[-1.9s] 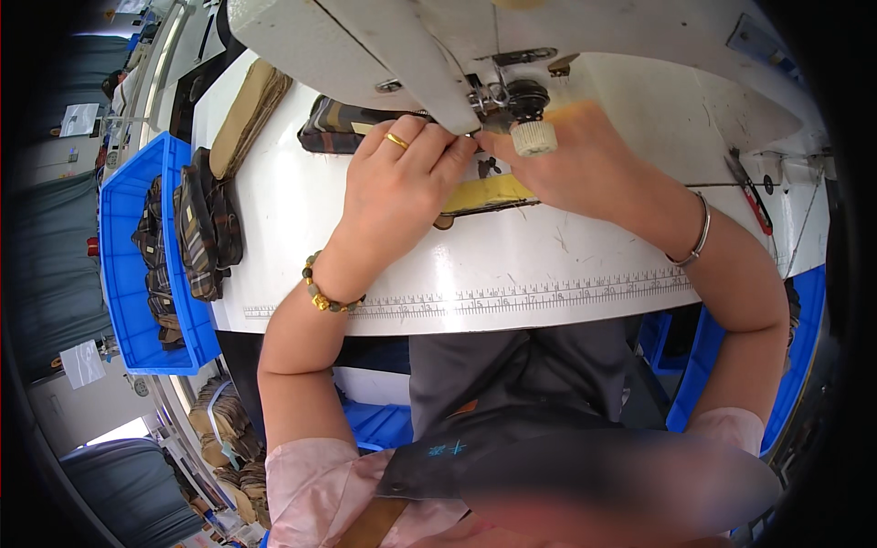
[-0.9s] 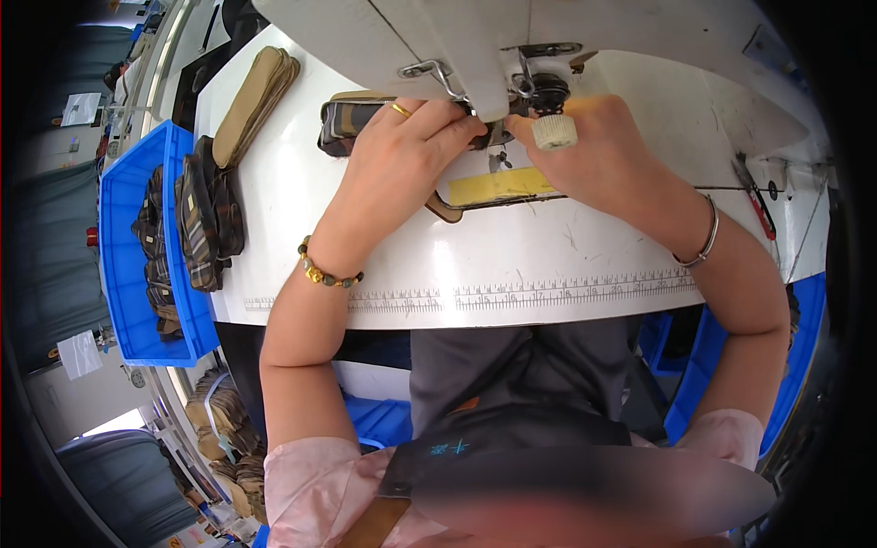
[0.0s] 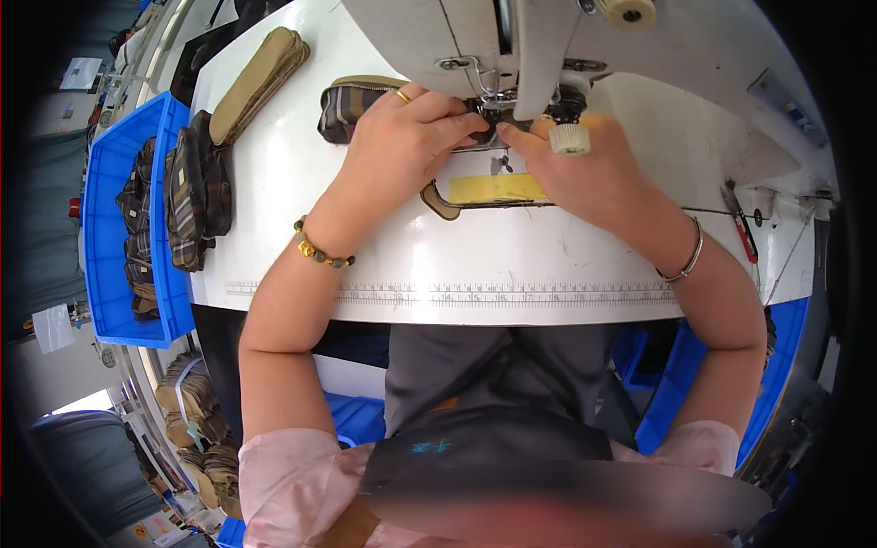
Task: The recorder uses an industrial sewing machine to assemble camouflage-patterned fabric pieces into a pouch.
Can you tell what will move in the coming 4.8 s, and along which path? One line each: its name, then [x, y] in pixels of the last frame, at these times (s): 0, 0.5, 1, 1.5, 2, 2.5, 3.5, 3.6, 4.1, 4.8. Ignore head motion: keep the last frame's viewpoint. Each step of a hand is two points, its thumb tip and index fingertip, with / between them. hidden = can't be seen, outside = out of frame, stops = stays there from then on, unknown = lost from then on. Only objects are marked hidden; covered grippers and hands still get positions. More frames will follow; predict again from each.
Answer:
plaid pouch with tan base: [400, 112] [403, 108] [382, 127] [599, 274] [751, 346] hidden hidden hidden hidden hidden
tan oval fabric panel: [255, 84] [255, 84] [255, 84] [255, 84] [255, 84] [266, 70] [433, 190] [393, 182] [399, 172] [389, 181]
plaid zippered pouch shell: hidden hidden hidden hidden hidden hidden hidden hidden [182, 202] [399, 374]
left hand: [462, 138]/[477, 121] [460, 132]/[479, 121] [451, 143]/[461, 130] [507, 329]/[513, 333] [402, 251]/[397, 239] [270, 68]/[268, 69] [394, 180]/[379, 164] [273, 135]/[256, 124] [159, 161]/[159, 168] [380, 335]/[381, 322]
right hand: [524, 156]/[535, 155] [532, 155]/[521, 144] [517, 162]/[508, 148] [659, 317]/[669, 255] [760, 350]/[772, 339] [567, 222]/[566, 211] [472, 256]/[469, 195] [453, 266]/[459, 184] [450, 253]/[460, 179] [426, 352]/[429, 343]

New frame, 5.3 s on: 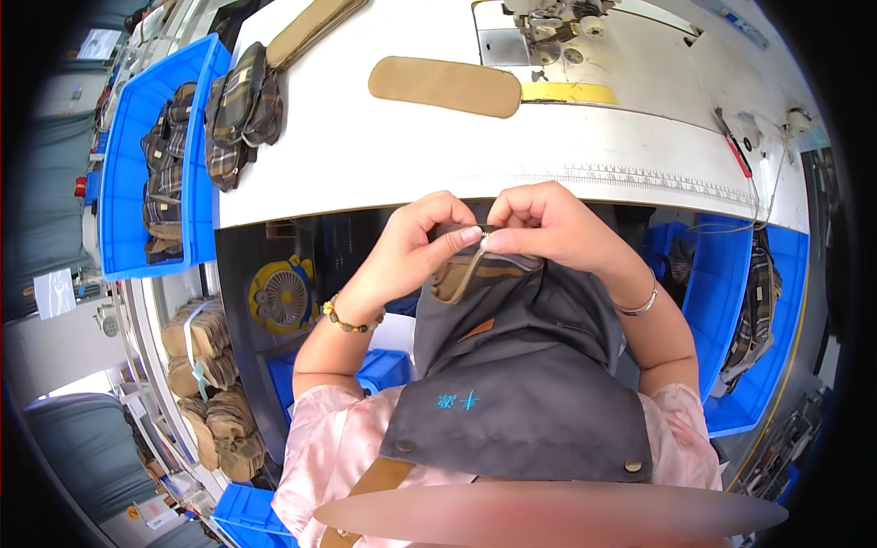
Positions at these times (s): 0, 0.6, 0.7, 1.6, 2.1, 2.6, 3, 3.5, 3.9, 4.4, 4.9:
tan oval fabric panel: [445, 86] [445, 86] [445, 86] [445, 86] [445, 86] [508, 69] [517, 70] [402, 57] [402, 62] [402, 68] hidden
plaid zippered pouch shell: [473, 263] [484, 270] [485, 266] [487, 232] [421, 212] [446, 102] [454, 94] stops
left hand: [475, 238]/[469, 237] [471, 231]/[468, 257] [474, 230]/[473, 250] [457, 202]/[476, 215] [435, 197]/[402, 184] [497, 62]/[494, 62] [506, 67]/[508, 66] [506, 72]/[508, 72] [509, 67]/[509, 66] stops
right hand: [490, 239]/[494, 242] [498, 263]/[518, 262] [499, 251]/[514, 255] [517, 227]/[510, 221] [507, 174]/[501, 149] [528, 129]/[527, 112] [536, 132]/[526, 116] [541, 117]/[548, 114] [546, 125]/[548, 117] [548, 116]/[551, 109] [547, 114]/[539, 96]

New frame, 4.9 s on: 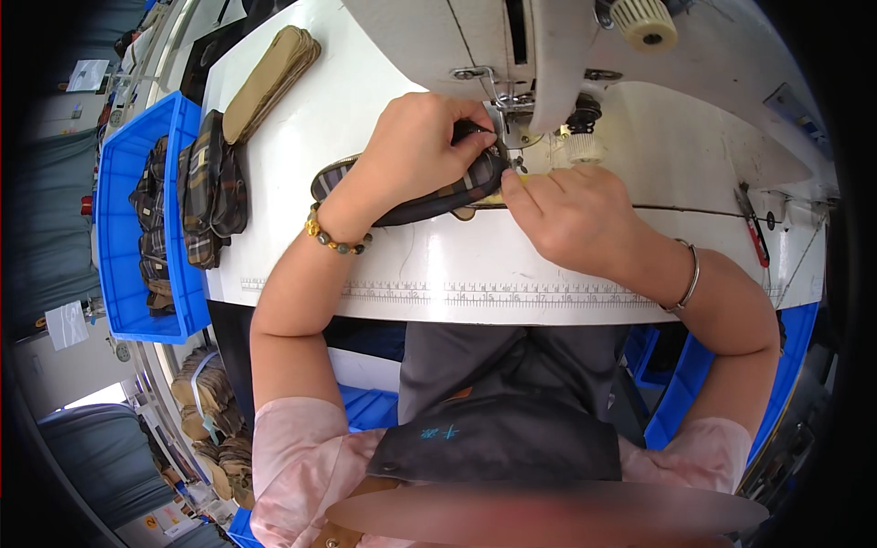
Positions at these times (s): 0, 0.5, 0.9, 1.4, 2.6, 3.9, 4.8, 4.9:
plaid zippered pouch shell: [418, 189] [419, 191] [420, 192] [420, 189] [422, 194] [421, 155] [406, 152] [408, 152]
left hand: [479, 140]/[480, 129] [480, 144]/[477, 134] [481, 138]/[476, 133] [479, 134]/[480, 129] [484, 139]/[482, 131] [478, 88]/[491, 71] [477, 136]/[498, 120] [482, 132]/[501, 117]
right hand: [529, 202]/[520, 180] [524, 204]/[512, 181] [526, 201]/[516, 179] [518, 189]/[515, 176] [532, 200]/[537, 194] [530, 171]/[534, 166] [543, 175]/[538, 165] [541, 176]/[527, 161]

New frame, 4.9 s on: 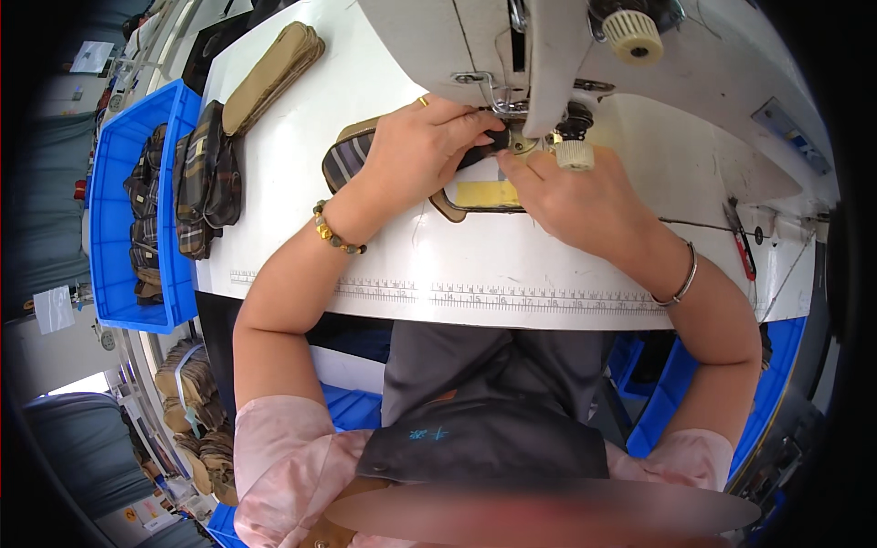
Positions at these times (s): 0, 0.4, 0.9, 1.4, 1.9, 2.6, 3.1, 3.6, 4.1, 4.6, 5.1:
tan oval fabric panel: [358, 127] [353, 132] [351, 137] [351, 138] [346, 173] hidden hidden [388, 234] [449, 251] [469, 252] [485, 278]
plaid zippered pouch shell: [404, 153] [398, 155] [401, 156] [402, 156] [428, 189] [429, 199] [434, 198] [441, 204] [440, 207] [445, 207] [456, 222]
left hand: [477, 138]/[497, 124] [478, 141]/[488, 130] [479, 131]/[488, 118] [480, 128]/[478, 116] [480, 132]/[460, 126] [481, 136]/[451, 128] [479, 129]/[464, 113] [479, 126]/[466, 113] [486, 128]/[470, 115] [483, 127]/[462, 115] [471, 174]/[491, 151]
right hand: [532, 184]/[520, 168] [523, 187]/[498, 162] [522, 182]/[497, 156] [521, 178]/[495, 152] [523, 181]/[507, 162] [527, 175]/[512, 157] [527, 166]/[525, 152] [509, 223]/[513, 204] [495, 223]/[507, 214] [506, 232]/[506, 222] [507, 247]/[506, 225]

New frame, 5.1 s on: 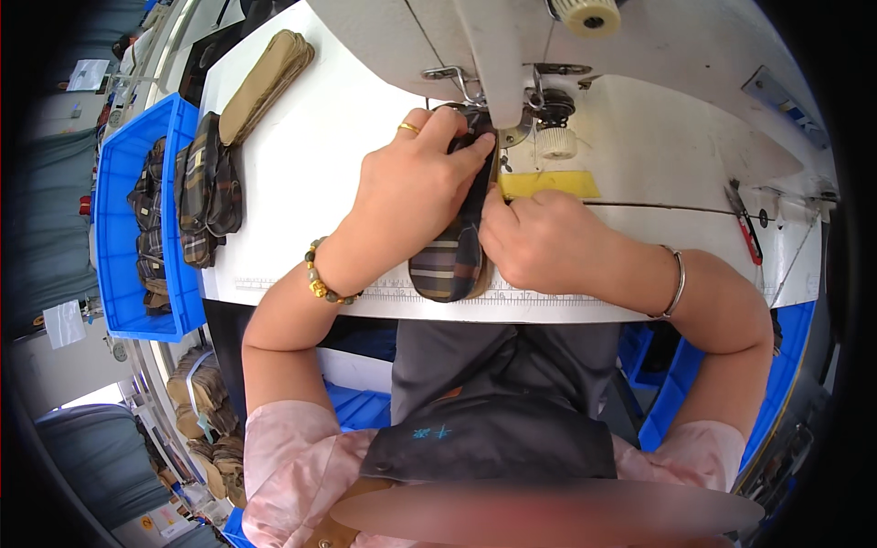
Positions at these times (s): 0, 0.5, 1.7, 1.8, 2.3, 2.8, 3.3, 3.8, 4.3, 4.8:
tan oval fabric panel: [484, 274] [493, 257] hidden hidden hidden hidden hidden hidden hidden hidden
plaid zippered pouch shell: [452, 219] [465, 206] [462, 160] [460, 144] [460, 122] [459, 124] [458, 114] [465, 128] [470, 135] [471, 124]
left hand: [465, 169]/[483, 145] [476, 171]/[485, 144] [467, 246]/[493, 207] [473, 228]/[497, 191] [462, 198]/[494, 157] [466, 211]/[493, 177] [467, 197]/[499, 170] [463, 160]/[478, 134] [463, 166]/[476, 145] [462, 140]/[468, 116]
right hand: [505, 241]/[503, 219] [516, 233]/[512, 201] [517, 287]/[521, 277] [515, 269]/[517, 256] [513, 223]/[517, 208] [522, 255]/[515, 224] [518, 242]/[509, 211] [512, 204]/[498, 171] [514, 206]/[499, 170] [502, 142]/[501, 135]

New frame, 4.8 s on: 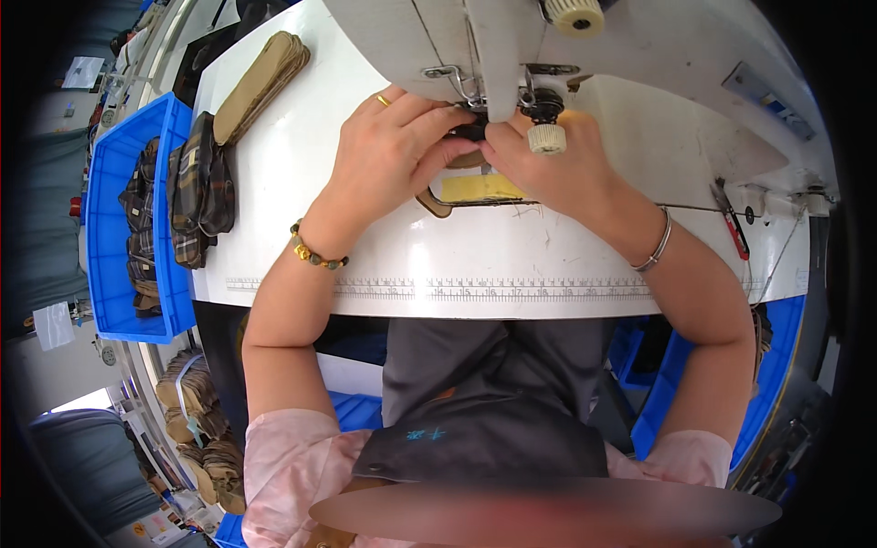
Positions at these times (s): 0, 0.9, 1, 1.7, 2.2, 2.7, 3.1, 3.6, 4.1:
left hand: [454, 142]/[460, 118] [459, 156]/[453, 127] [470, 160]/[459, 124] [461, 150]/[479, 135] [456, 142]/[471, 127] [477, 125]/[480, 117] [478, 126]/[480, 117] [477, 135]/[476, 119] [470, 143]/[475, 124]
right hand: [493, 144]/[492, 137] [509, 149]/[499, 137] [509, 152]/[490, 133] [505, 191]/[508, 182] [505, 181]/[508, 175] [508, 171]/[498, 155] [500, 143]/[499, 137] [495, 149]/[492, 137] [527, 173]/[504, 152]

